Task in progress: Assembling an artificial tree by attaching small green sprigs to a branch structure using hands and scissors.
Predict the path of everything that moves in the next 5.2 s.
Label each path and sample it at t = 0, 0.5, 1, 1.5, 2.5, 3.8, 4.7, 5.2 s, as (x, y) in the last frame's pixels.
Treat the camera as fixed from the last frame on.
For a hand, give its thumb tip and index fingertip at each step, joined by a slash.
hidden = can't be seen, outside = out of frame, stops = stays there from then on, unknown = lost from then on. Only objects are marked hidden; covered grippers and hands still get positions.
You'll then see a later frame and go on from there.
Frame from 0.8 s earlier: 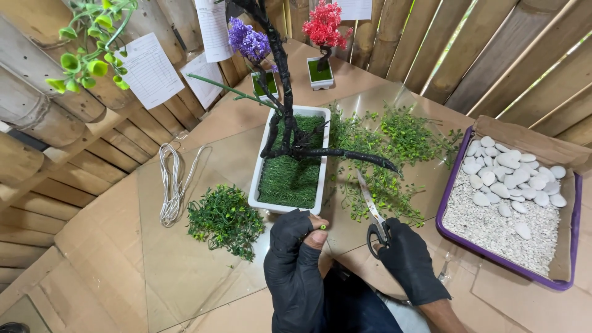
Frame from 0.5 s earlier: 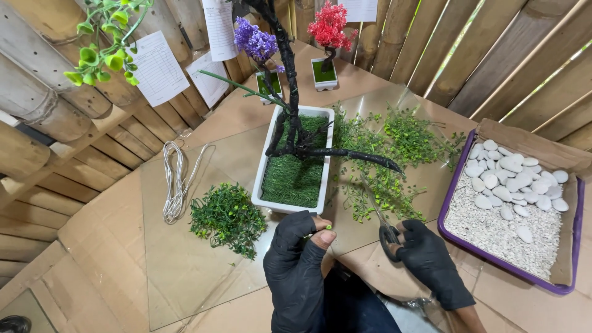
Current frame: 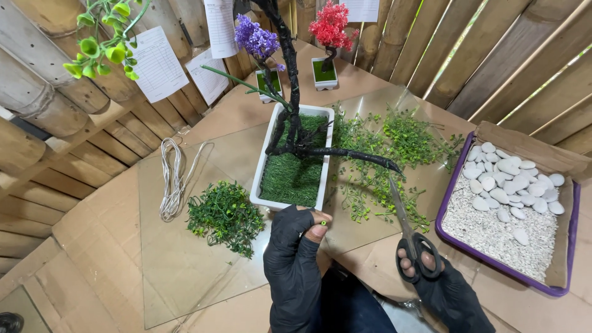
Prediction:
black-handled scissors: (407, 231) (414, 248) (366, 272) (358, 268) (358, 267) (360, 269) (365, 263) (358, 270)
small green plastic sprig: (322, 223) (317, 224) (315, 230) (311, 227) (308, 226) (308, 227) (315, 225) (307, 226)
left hand: (319, 225)/(324, 220) (316, 225)/(316, 218) (311, 231)/(312, 224) (308, 229)/(310, 224) (300, 230)/(306, 221) stops
right hand: (424, 257)/(407, 243) (394, 285)/(391, 254) (359, 303)/(366, 264) (355, 296)/(363, 261) (358, 283)/(374, 257) (362, 287)/(374, 259) (362, 284)/(374, 256) (358, 293)/(367, 262)

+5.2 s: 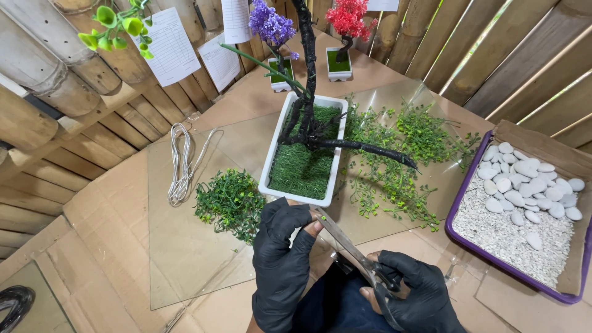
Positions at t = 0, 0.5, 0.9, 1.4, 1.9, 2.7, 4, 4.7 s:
black-handled scissors: (364, 265) (365, 264) (369, 263) (365, 266) (365, 267) (366, 264) (366, 267) (398, 232)
small green plastic sprig: (316, 217) (317, 220) (321, 219) (319, 222) (320, 222) (315, 212) (311, 217) (314, 239)
right hand: (364, 288)/(374, 257) (363, 289)/(374, 260) (363, 290)/(375, 259) (363, 293)/(370, 263) (363, 292)/(375, 263) (366, 288)/(379, 259) (367, 285)/(380, 258) (395, 251)/(417, 226)

